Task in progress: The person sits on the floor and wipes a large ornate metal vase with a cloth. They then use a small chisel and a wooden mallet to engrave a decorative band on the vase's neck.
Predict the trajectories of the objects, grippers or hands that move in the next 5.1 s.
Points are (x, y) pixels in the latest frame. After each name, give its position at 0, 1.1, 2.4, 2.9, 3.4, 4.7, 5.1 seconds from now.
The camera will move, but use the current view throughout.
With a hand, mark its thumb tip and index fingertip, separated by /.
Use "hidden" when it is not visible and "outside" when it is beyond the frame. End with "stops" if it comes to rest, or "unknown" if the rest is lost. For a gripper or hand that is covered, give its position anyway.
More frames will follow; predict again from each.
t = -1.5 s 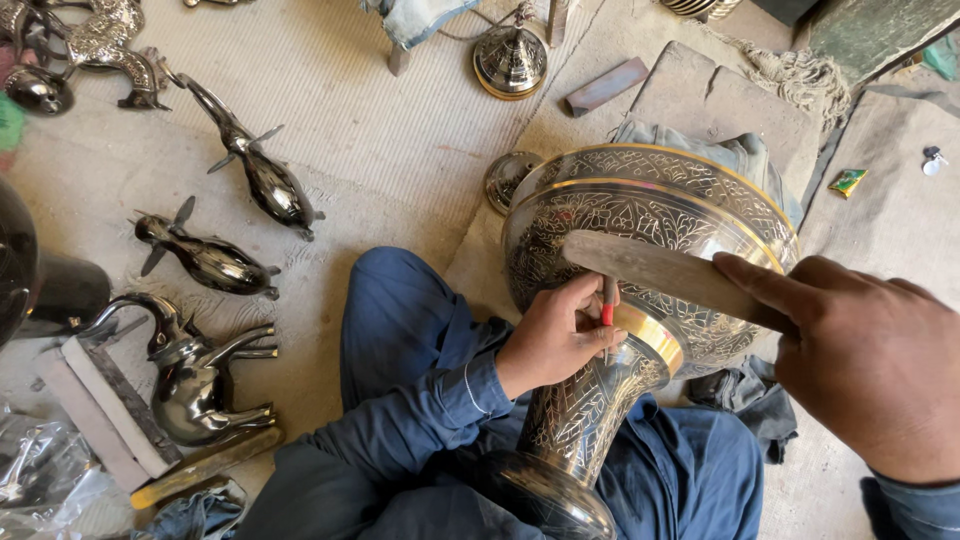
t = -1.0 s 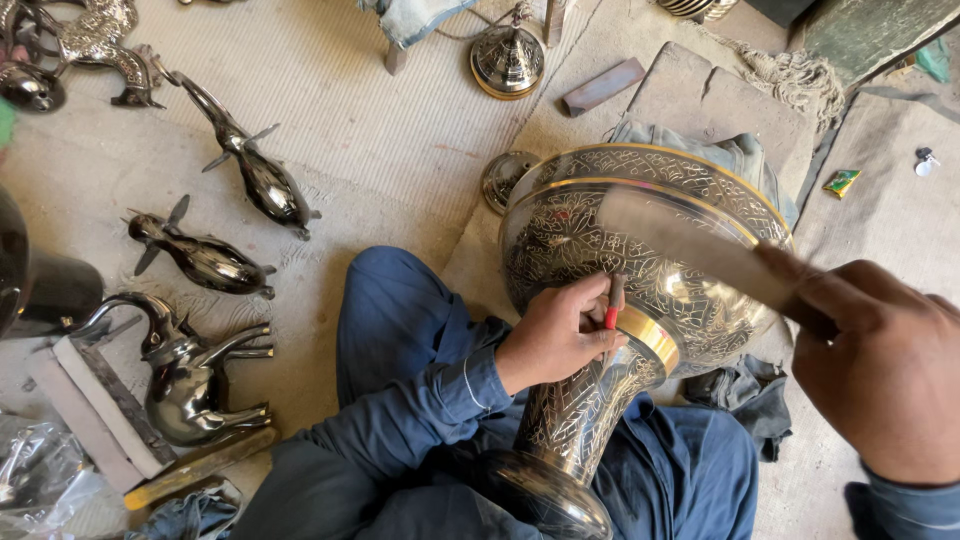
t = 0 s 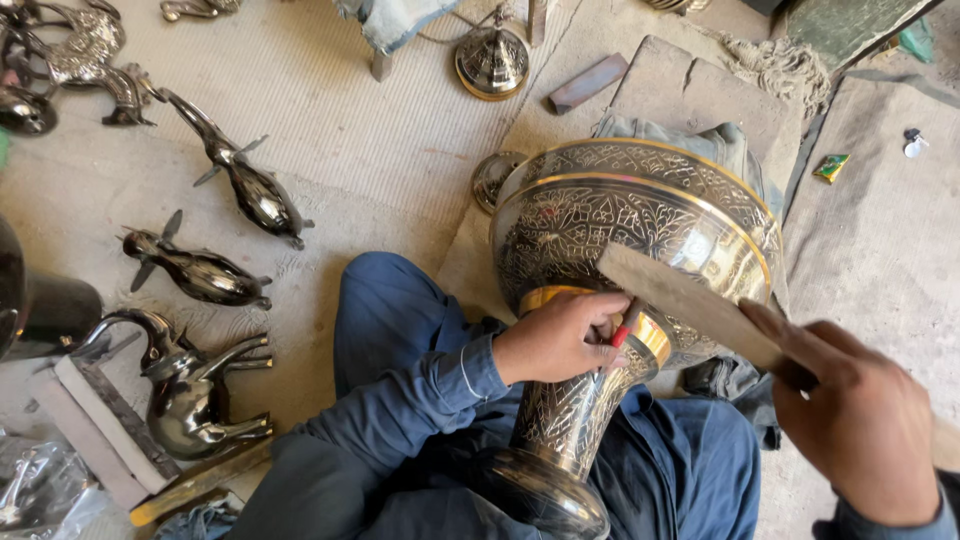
small chisel with red grip: (626, 326) (684, 357) (676, 384) (672, 395) (658, 406) (572, 290) (582, 290)
flat wooden mallet stick: (720, 322) (790, 417) (755, 469) (714, 459) (699, 468) (683, 270) (671, 266)
left hand: (624, 358)/(624, 322) (641, 376)/(684, 350) (624, 389)/(677, 389) (619, 395)/(657, 403) (612, 398)/(646, 408) (594, 322)/(573, 291) (601, 326)/(590, 296)
right hand: (783, 367)/(757, 309) (714, 441)/(746, 426) (681, 457)/(701, 463) (671, 459)/(688, 471) (674, 463)/(689, 475) (732, 319)/(725, 248) (756, 295)/(697, 235)

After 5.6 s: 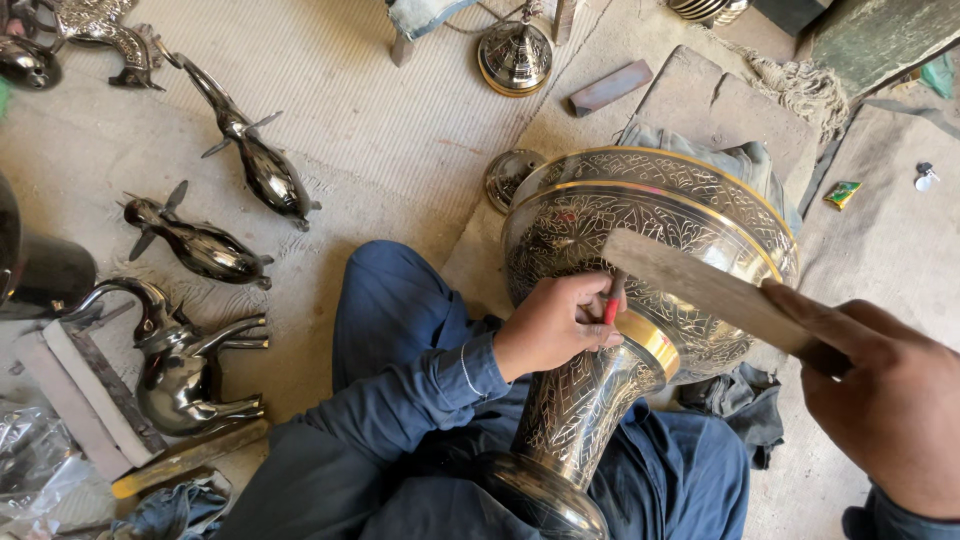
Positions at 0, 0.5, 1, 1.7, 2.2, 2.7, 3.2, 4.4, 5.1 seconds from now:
small chisel with red grip: (614, 300) (627, 301) (644, 315) (671, 380) (666, 391) (654, 329) (590, 298) stops
flat wooden mallet stick: (735, 305) (753, 285) (790, 332) (785, 437) (744, 454) (771, 365) (676, 246) (674, 255) (702, 286)
left hand: (620, 339)/(618, 314) (625, 341)/(622, 319) (629, 351)/(652, 290) (624, 390)/(682, 374) (620, 394)/(681, 387) (629, 363)/(651, 331) (607, 340)/(590, 319) (610, 330)/(599, 306) (612, 337)/(604, 303)
right hand: (800, 346)/(782, 276) (803, 347)/(784, 283) (809, 398)/(839, 334) (753, 476)/(797, 444) (735, 483)/(779, 464) (782, 426)/(823, 378) (763, 276)/(714, 231) (763, 279)/(709, 233) (786, 333)/(749, 275)

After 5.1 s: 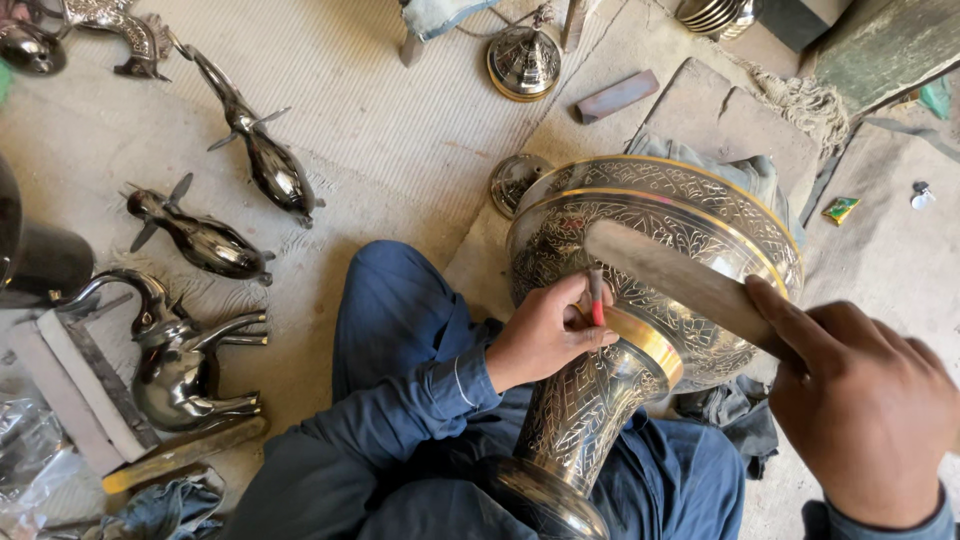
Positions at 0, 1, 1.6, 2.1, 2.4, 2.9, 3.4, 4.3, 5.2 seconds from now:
small chisel with red grip: (595, 297) (645, 320) (587, 311) (607, 313) (613, 312) (641, 319) (676, 362) (678, 368) (604, 308)
flat wooden mallet stick: (708, 294) (756, 315) (679, 281) (697, 268) (718, 257) (738, 323) (770, 379) (745, 400) (697, 285)
left hand: (615, 343)/(609, 309) (628, 358)/(641, 315) (607, 348)/(590, 323) (618, 349)/(613, 307) (623, 351)/(618, 310) (632, 360)/(640, 314) (642, 387)/(683, 351) (642, 386)/(682, 350) (617, 349)/(607, 317)
right hand: (790, 344)/(756, 285) (793, 379)/(796, 317) (745, 290)/(696, 248) (771, 306)/(725, 259) (779, 312)/(751, 254) (799, 371)/(789, 304) (771, 435)/(818, 392) (726, 446)/(771, 421) (776, 307)/(740, 261)

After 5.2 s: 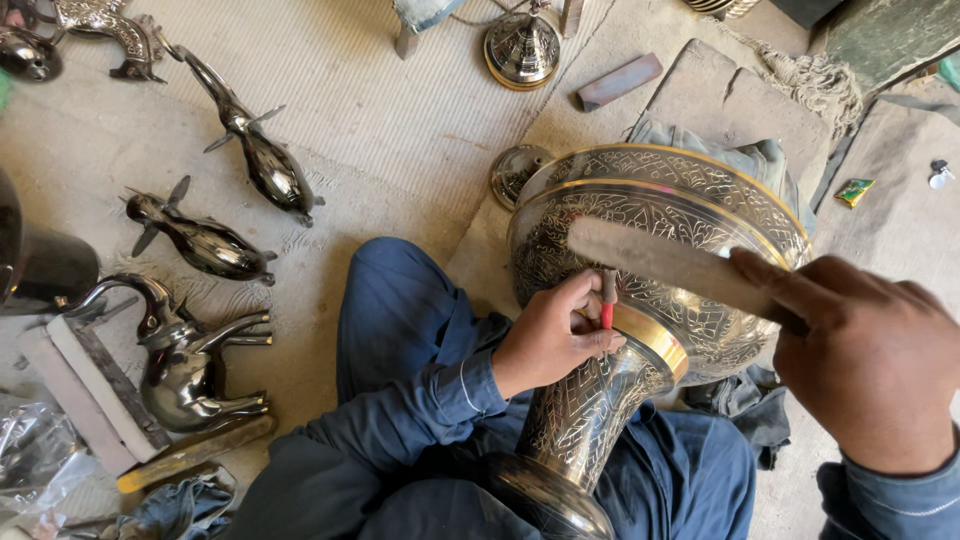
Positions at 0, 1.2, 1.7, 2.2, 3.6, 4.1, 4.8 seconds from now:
small chisel with red grip: (607, 300) (659, 317) (617, 311) (647, 313) (684, 423) (695, 413) (693, 361)
flat wooden mallet stick: (702, 274) (752, 332) (733, 314) (740, 302) outside (749, 466) (814, 412)
left hand: (621, 341)/(610, 309) (640, 345)/(660, 295) (632, 342)/(619, 315) (646, 352)/(652, 303) (634, 415)/(674, 430) (641, 409)/(703, 427) (653, 382)/(700, 353)
right hand: (785, 295)/(747, 249) (800, 387)/(816, 332) (804, 378)/(802, 317) (829, 361)/(804, 308) (708, 483)/(734, 491) (672, 456)/(700, 468) (746, 438)/(781, 431)

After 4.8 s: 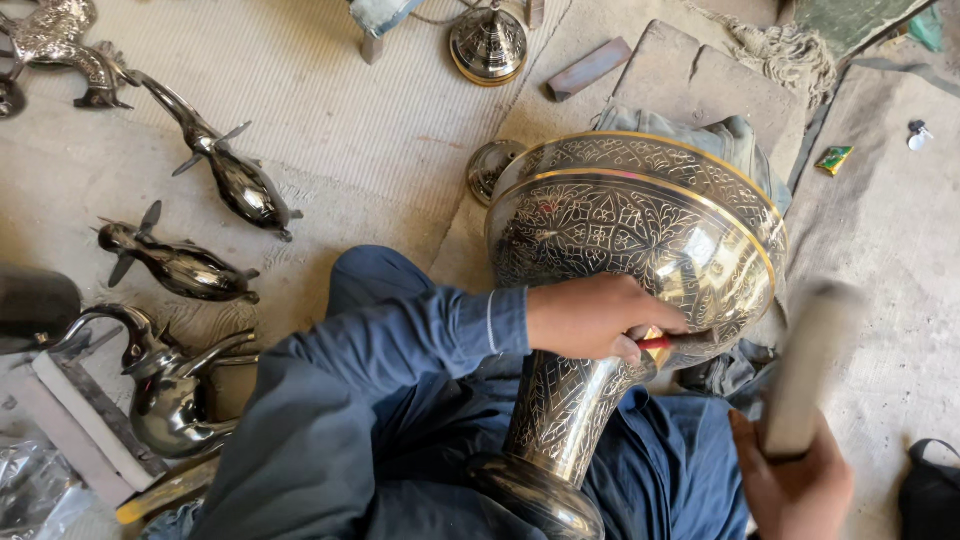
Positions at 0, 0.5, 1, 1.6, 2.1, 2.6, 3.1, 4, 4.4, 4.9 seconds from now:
small chisel with red grip: (675, 342) (604, 296) (668, 401) (657, 420) (688, 384) (687, 406) (685, 403) (673, 326) (618, 302) (622, 312)
flat wooden mallet stick: (801, 382) (703, 295) (740, 436) (747, 506) (696, 410) (749, 456) (774, 470) (830, 346) (737, 317) (701, 307)
left hand: (637, 367)/(681, 333) (617, 337)/(609, 308) (626, 398)/(659, 404) (618, 404)/(641, 419) (641, 393)/(689, 388) (637, 396)/(686, 416) (643, 389)/(687, 401) (645, 356)/(685, 312) (628, 338)/(626, 297) (629, 340)/(623, 312)
right hand: (736, 414)/(770, 404) (777, 342)/(777, 292) (709, 437)/(728, 446) (698, 453)/(692, 476) (652, 431)/(676, 441) (693, 442)/(713, 456) (694, 436)/(713, 449) (750, 384)/(780, 374) (757, 369)/(780, 353) (802, 352)/(786, 297)

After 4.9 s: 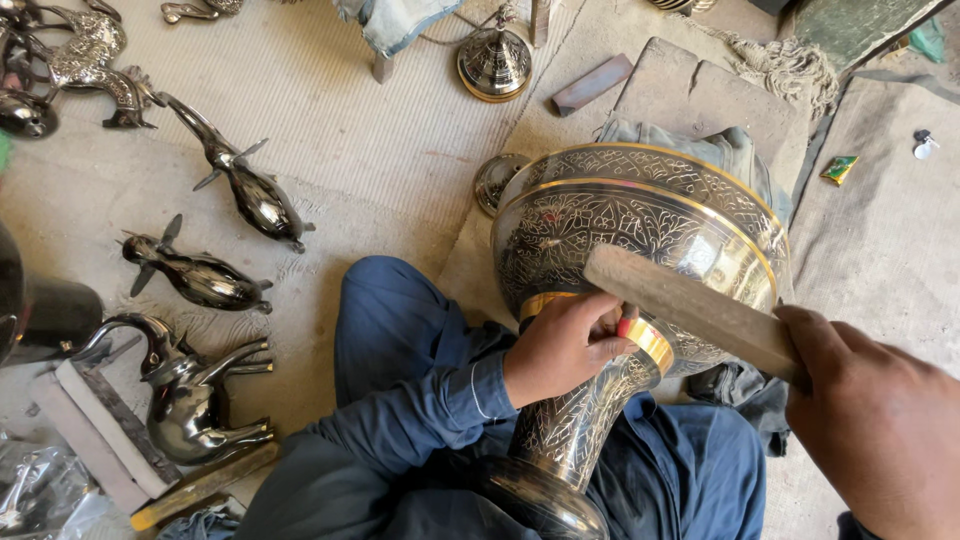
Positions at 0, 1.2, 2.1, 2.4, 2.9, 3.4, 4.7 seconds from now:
small chisel with red grip: (627, 320) (697, 370) (686, 356) (694, 373) (667, 330) (676, 334) (586, 326)
flat wooden mallet stick: (705, 314) (786, 416) (794, 408) (792, 422) (741, 389) (784, 342) (676, 308)
left hand: (634, 347)/(628, 319) (647, 381)/(691, 368) (647, 380)/(702, 346) (645, 387)/(702, 373) (646, 365)/(675, 317) (648, 365)/(681, 321) (610, 350)/(589, 326)
right hand: (807, 357)/(789, 303) (721, 437)/(748, 429) (734, 428)/(763, 433) (715, 438)/(737, 437) (704, 426)/(735, 419) (768, 396)/(798, 378) (750, 315)/(722, 280)

